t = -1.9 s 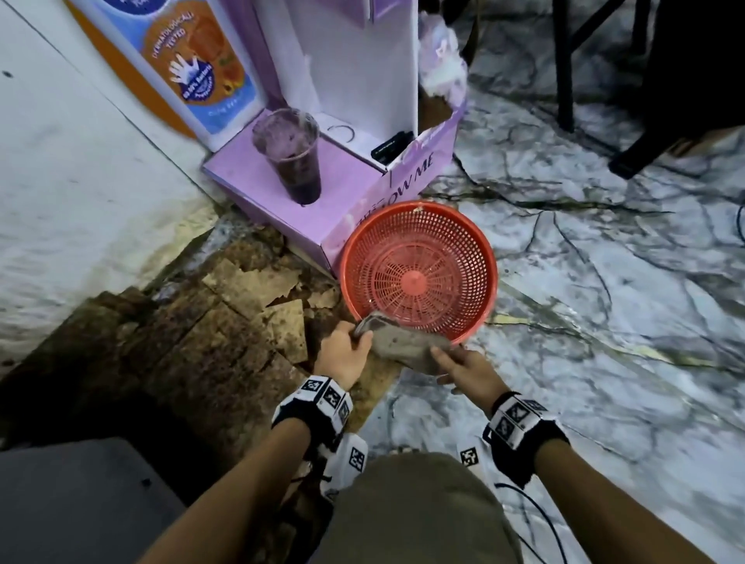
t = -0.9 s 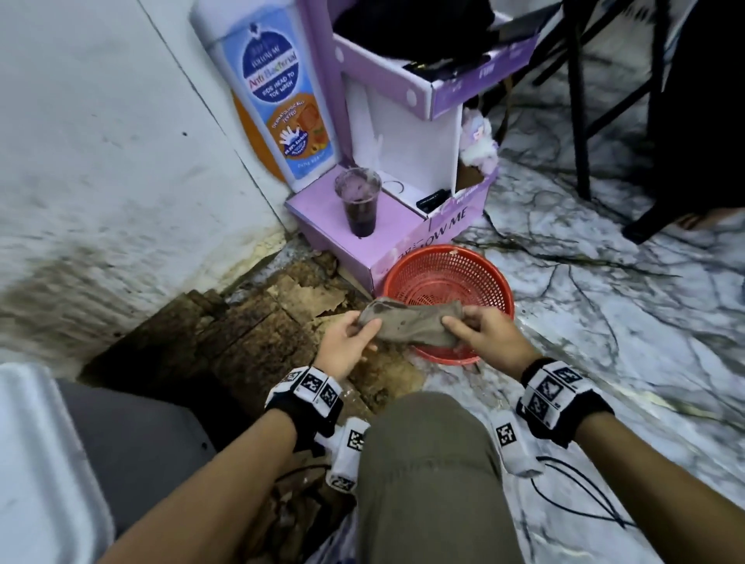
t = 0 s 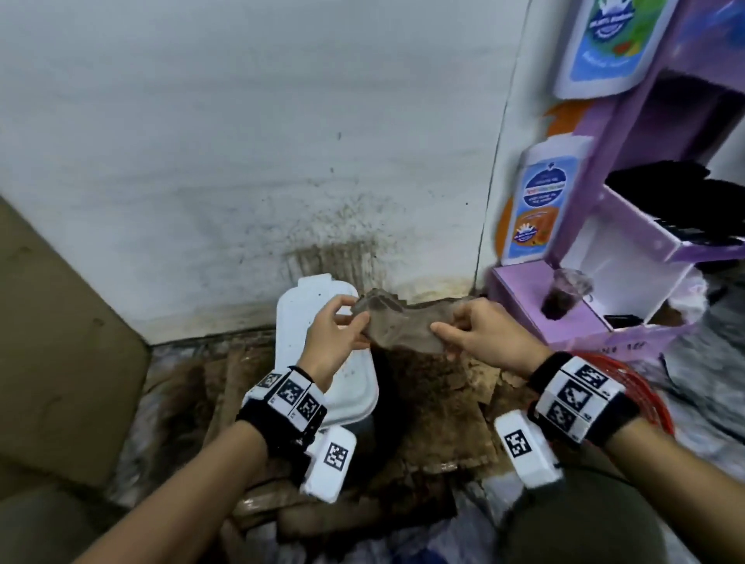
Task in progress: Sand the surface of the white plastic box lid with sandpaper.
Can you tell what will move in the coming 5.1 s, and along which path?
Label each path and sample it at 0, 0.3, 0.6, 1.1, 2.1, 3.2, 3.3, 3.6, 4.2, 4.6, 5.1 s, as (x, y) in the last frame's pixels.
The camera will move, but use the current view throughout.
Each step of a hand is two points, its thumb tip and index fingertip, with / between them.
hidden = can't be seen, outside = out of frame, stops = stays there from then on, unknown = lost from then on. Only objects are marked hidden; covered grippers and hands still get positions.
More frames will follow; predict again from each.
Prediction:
gray folded sandpaper: (405, 324) (358, 348) (341, 364) (334, 360) (339, 373) (339, 373) (340, 378) (342, 365) (343, 368) (341, 375) (342, 354)
left hand: (365, 312)/(364, 310) (333, 330)/(333, 325) (323, 332)/(324, 327) (321, 323)/(313, 313) (298, 415)/(273, 351) stops
right hand: (432, 326)/(452, 342) (377, 360)/(382, 377) (349, 394)/(349, 424) (332, 363)/(335, 350) (333, 379)/(335, 343) (335, 380)/(337, 344) (335, 386)/(337, 349) (334, 366)/(337, 332) (337, 373)/(339, 336) (335, 379)/(338, 341) (335, 356)/(338, 322)

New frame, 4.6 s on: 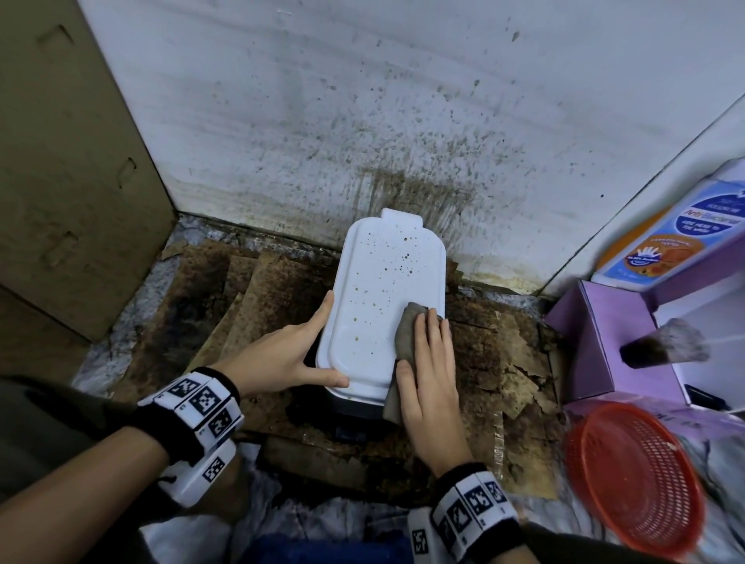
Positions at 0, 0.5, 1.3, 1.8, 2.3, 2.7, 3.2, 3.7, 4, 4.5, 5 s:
gray folded sandpaper: (413, 357) (418, 329) (413, 340) (420, 277) (423, 258) (418, 312) (423, 255) (420, 303) (415, 346) (423, 265) (425, 283)
right hand: (404, 358)/(423, 314) (409, 328)/(426, 287) (401, 336)/(416, 297) (406, 276)/(416, 239) (409, 257)/(422, 223) (403, 315)/(420, 271) (409, 256)/(424, 222) (404, 305)/(421, 264) (402, 350)/(420, 305) (407, 265)/(424, 231) (408, 282)/(427, 246)

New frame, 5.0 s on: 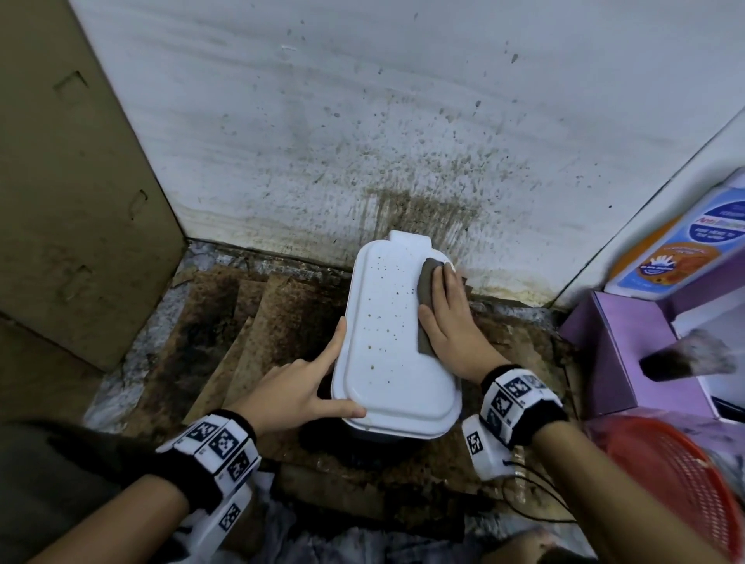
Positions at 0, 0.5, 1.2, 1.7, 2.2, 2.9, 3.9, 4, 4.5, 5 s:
gray folded sandpaper: (436, 306) (432, 369) (428, 385) (379, 378) (417, 381) (415, 385) (414, 378) (427, 381) (378, 367) (416, 387)
left hand: (365, 411)/(346, 318) (365, 411)/(344, 319) (346, 411)/(343, 319) (345, 416)/(344, 320) (362, 405)/(363, 317) (352, 408)/(345, 316) (356, 405)/(349, 317) stops
right hand: (420, 305)/(437, 268) (415, 380)/(438, 327) (406, 434)/(420, 359) (349, 423)/(374, 354) (391, 432)/(410, 360) (392, 435)/(406, 363) (388, 424)/(405, 353) (401, 426)/(419, 356) (349, 402)/(367, 338) (393, 430)/(405, 363)

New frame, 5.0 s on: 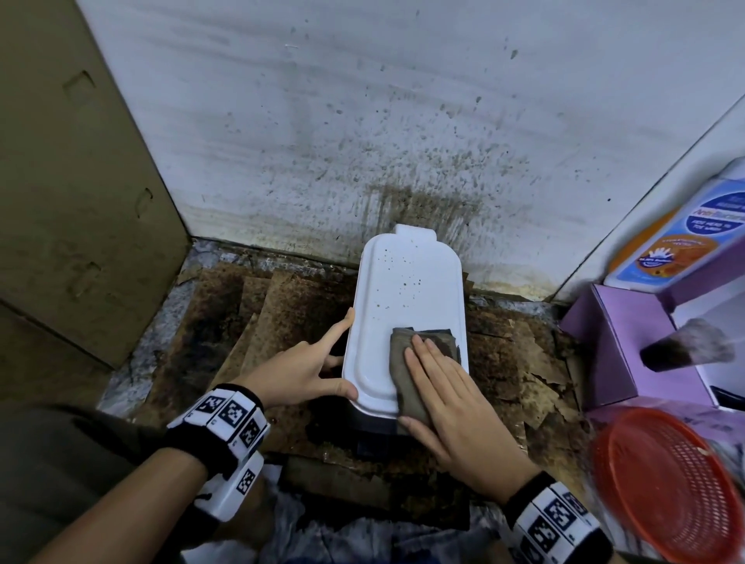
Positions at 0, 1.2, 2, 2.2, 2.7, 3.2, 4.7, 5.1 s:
gray folded sandpaper: (423, 374) (384, 362) (391, 362) (382, 352) (393, 323) (396, 259) (400, 248) (387, 283)
left hand: (365, 389)/(355, 308) (359, 390)/(354, 309) (395, 349)/(387, 311) (420, 368)/(388, 329) (417, 334)/(403, 292) (412, 267)/(402, 234) (423, 251)/(409, 222) (419, 294)/(394, 258)
right hand: (401, 416)/(412, 351) (365, 380)/(372, 327) (441, 329)/(448, 298) (456, 318)/(465, 301) (455, 326)/(462, 306) (457, 326)/(462, 303) (458, 330)/(465, 304) (430, 332)/(465, 303)

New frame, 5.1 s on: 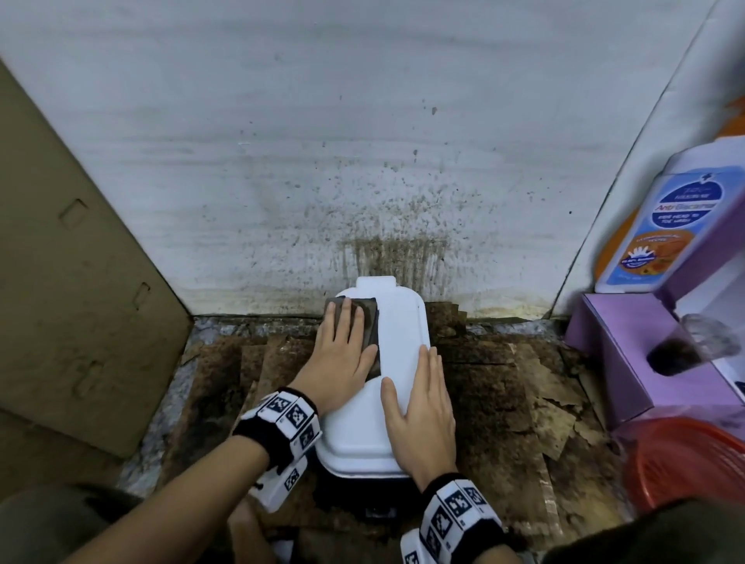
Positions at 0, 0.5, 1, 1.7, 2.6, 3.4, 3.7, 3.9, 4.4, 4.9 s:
gray folded sandpaper: (350, 337) (349, 378) (353, 310) (344, 388) (346, 407) (351, 312) (348, 337) (344, 383) (346, 370) (361, 298)
left hand: (377, 344)/(358, 310) (374, 385)/(358, 351) (369, 316)/(353, 287) (367, 404)/(346, 351) (362, 423)/(320, 377) (360, 319)/(333, 292) (360, 346)/(334, 312) (364, 396)/(329, 355) (360, 375)/(343, 343) (374, 296)/(367, 269)

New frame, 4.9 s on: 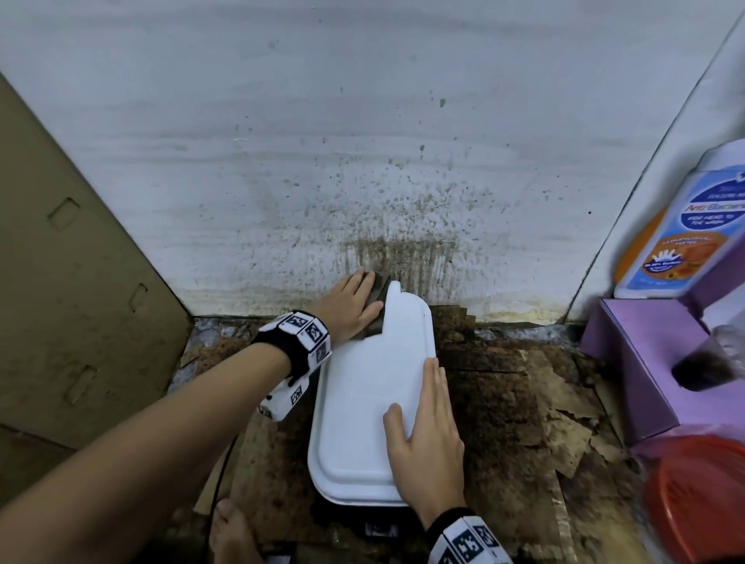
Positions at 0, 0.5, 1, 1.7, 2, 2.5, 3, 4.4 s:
gray folded sandpaper: (362, 305) (358, 314) (343, 407) (355, 414) (409, 400) (414, 403) (407, 411) (407, 379)
left hand: (376, 303)/(369, 274) (371, 316)/(364, 295) (363, 427)/(352, 370) (378, 437)/(365, 386) (435, 431)/(418, 385) (438, 430)/(427, 382) (367, 401)/(366, 368) (349, 405)/(324, 364)
right hand: (398, 405)/(434, 356) (395, 404)/(432, 358) (396, 407)/(432, 362) (423, 384)/(430, 358) (460, 383)/(439, 363) (463, 388)/(453, 365) (413, 394)/(433, 359) (392, 394)/(412, 337)

